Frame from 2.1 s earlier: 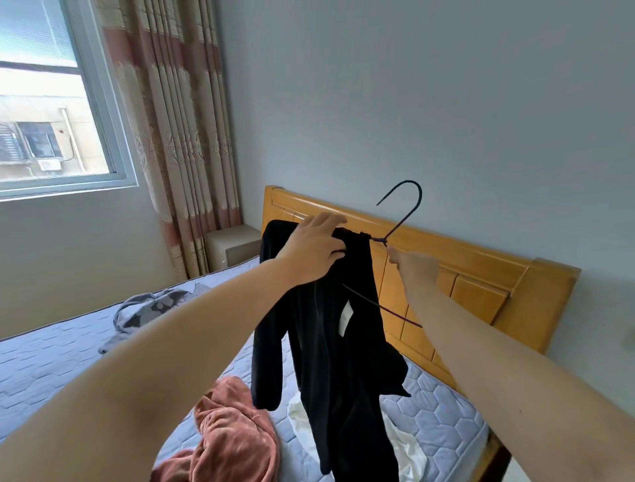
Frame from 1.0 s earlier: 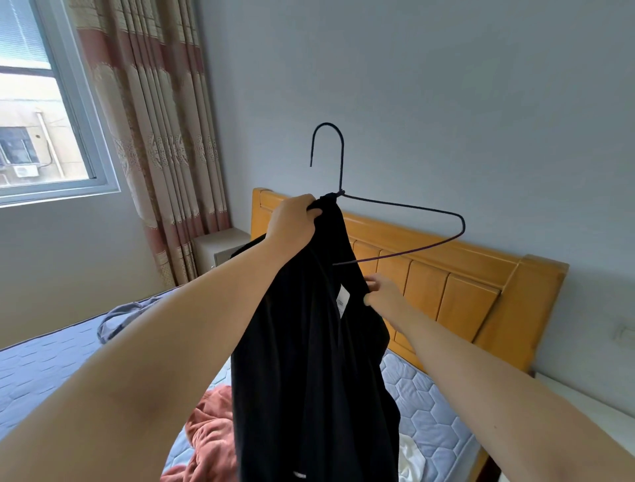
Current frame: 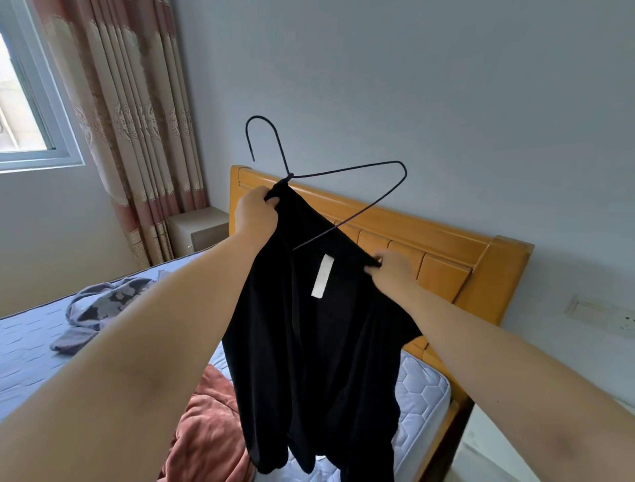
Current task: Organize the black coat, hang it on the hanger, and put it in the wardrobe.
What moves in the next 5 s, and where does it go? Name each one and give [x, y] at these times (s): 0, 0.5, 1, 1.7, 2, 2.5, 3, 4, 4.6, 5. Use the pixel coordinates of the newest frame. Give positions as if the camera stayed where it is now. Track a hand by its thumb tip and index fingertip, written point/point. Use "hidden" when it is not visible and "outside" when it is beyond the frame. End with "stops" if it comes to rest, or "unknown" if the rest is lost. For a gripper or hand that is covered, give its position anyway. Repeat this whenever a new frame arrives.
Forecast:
black coat: [322, 333] [311, 334] [322, 356] [328, 349] [335, 340] [334, 312] [346, 329] [320, 321] [363, 337] [369, 342]
dark wire hanger: [298, 196] [286, 197] [300, 265] [322, 248] [327, 223] [350, 179] [338, 224] [344, 199] [356, 232] [359, 221]
left hand: [271, 195]/[275, 198] [262, 200]/[266, 204] [273, 258]/[278, 258] [294, 235]/[298, 238] [295, 211]/[300, 208] [305, 204]/[307, 207] [316, 233]/[308, 215] [317, 208]/[313, 215] [320, 230]/[329, 222] [325, 235]/[329, 229]
right hand: [364, 267]/[365, 266] [393, 303]/[406, 307] [403, 238]/[411, 251] [364, 242]/[365, 250] [359, 214]/[361, 223] [381, 188]/[381, 190] [371, 223]/[370, 221] [389, 197]/[386, 194] [373, 206]/[378, 224] [379, 215]/[394, 228]

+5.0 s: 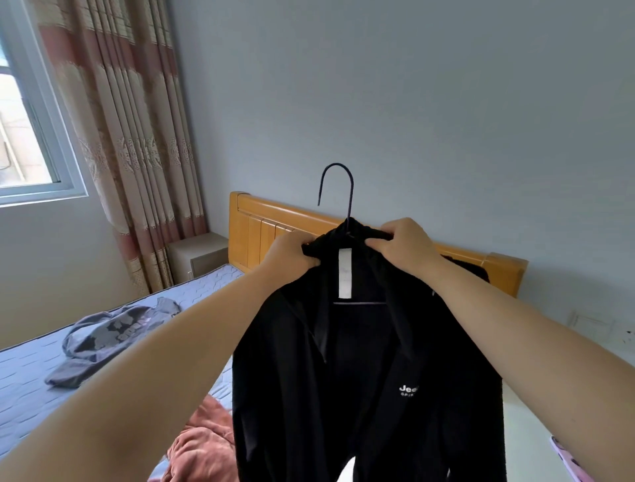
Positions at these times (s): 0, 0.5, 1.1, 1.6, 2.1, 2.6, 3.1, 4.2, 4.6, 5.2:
black coat: [362, 363] [349, 359] [335, 352] [334, 343] [333, 333] [326, 321] [328, 332] [384, 344] [440, 433] hidden
dark wire hanger: [348, 244] [342, 244] [336, 248] [329, 229] [333, 218] [327, 221] [337, 216] [419, 234] [535, 288] hidden
left hand: [316, 258]/[320, 251] [330, 244]/[327, 248] [327, 252]/[323, 247] [321, 225]/[318, 216] [315, 225]/[307, 236] [312, 228]/[303, 232] [326, 225]/[317, 235] [396, 239]/[378, 241] [486, 271]/[465, 286] unknown
right hand: [367, 236]/[380, 249] [361, 240]/[363, 232] [346, 269]/[347, 268] [351, 229]/[360, 234] [356, 243]/[378, 234] [393, 205]/[395, 220] [312, 320]/[327, 314] [448, 245]/[450, 252] [592, 316]/[594, 327] unknown

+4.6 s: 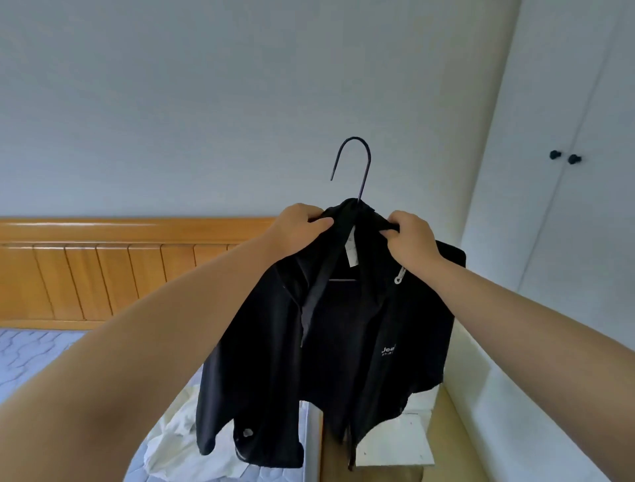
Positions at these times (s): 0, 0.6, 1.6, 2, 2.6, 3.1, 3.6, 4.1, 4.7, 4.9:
black coat: [332, 333] [571, 427] outside hidden hidden hidden hidden hidden hidden hidden
dark wire hanger: [355, 219] [628, 254] outside hidden hidden hidden hidden hidden hidden hidden
left hand: [329, 216]/[318, 232] [575, 248]/[553, 260] outside unknown
right hand: [383, 226]/[385, 231] outside unknown

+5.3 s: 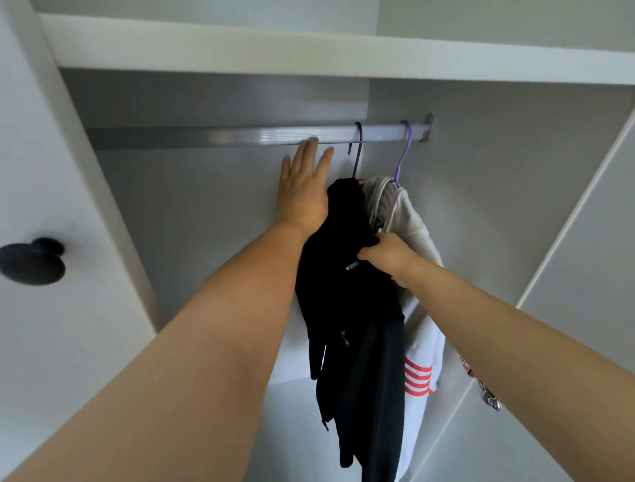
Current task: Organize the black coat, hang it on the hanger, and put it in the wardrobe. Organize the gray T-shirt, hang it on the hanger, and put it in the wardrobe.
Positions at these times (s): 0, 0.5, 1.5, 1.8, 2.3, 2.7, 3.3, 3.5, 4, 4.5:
black coat: [352, 313] [351, 316] [345, 311] [340, 297] [340, 297] [340, 297] hidden hidden hidden hidden
left hand: [314, 187]/[324, 149] [336, 307]/[334, 290] [355, 354]/[351, 334] [373, 371]/[377, 330] outside unknown
right hand: [357, 255]/[358, 248] [389, 271]/[378, 274] [384, 354]/[398, 359] [416, 380]/[442, 357] outside unknown

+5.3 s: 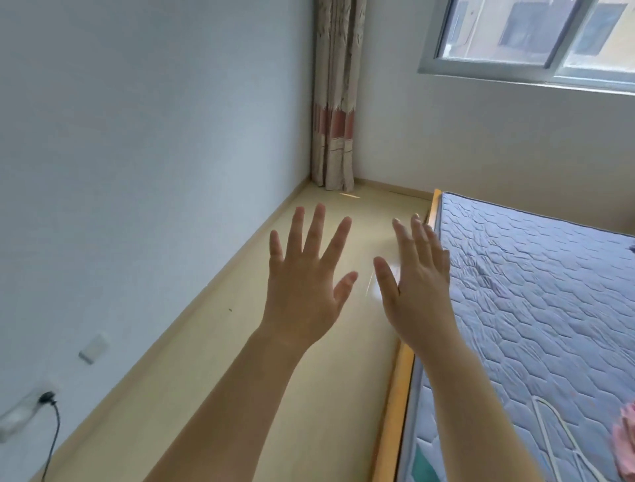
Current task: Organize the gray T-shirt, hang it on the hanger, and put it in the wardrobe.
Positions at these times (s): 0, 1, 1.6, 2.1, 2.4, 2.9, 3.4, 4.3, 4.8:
left hand: [353, 267]/[339, 217] [339, 129]/[335, 114] [370, 93]/[371, 84] [419, 91]/[421, 82] [444, 93]/[448, 84] [512, 102]/[520, 99] [598, 117]/[600, 122] outside outside
right hand: [381, 256]/[395, 219] [347, 122]/[359, 113] [377, 92]/[387, 88] [424, 84]/[433, 83] [451, 87]/[462, 86] [519, 99]/[530, 105] [605, 121]/[606, 129] outside outside

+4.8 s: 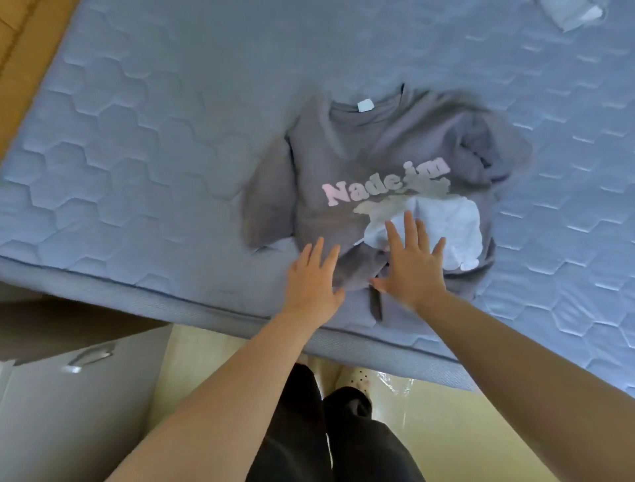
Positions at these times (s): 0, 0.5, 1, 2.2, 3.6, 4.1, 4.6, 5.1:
gray printed T-shirt: [387, 199] [384, 189] [395, 205] [382, 252] outside outside outside outside
left hand: [342, 285]/[335, 240] [349, 233]/[362, 216] [380, 210]/[373, 160] [403, 303]/[404, 236] outside outside outside outside
right hand: [368, 277]/[389, 220] [402, 244]/[395, 230] [388, 223]/[400, 159] [407, 308]/[418, 241] outside outside outside outside

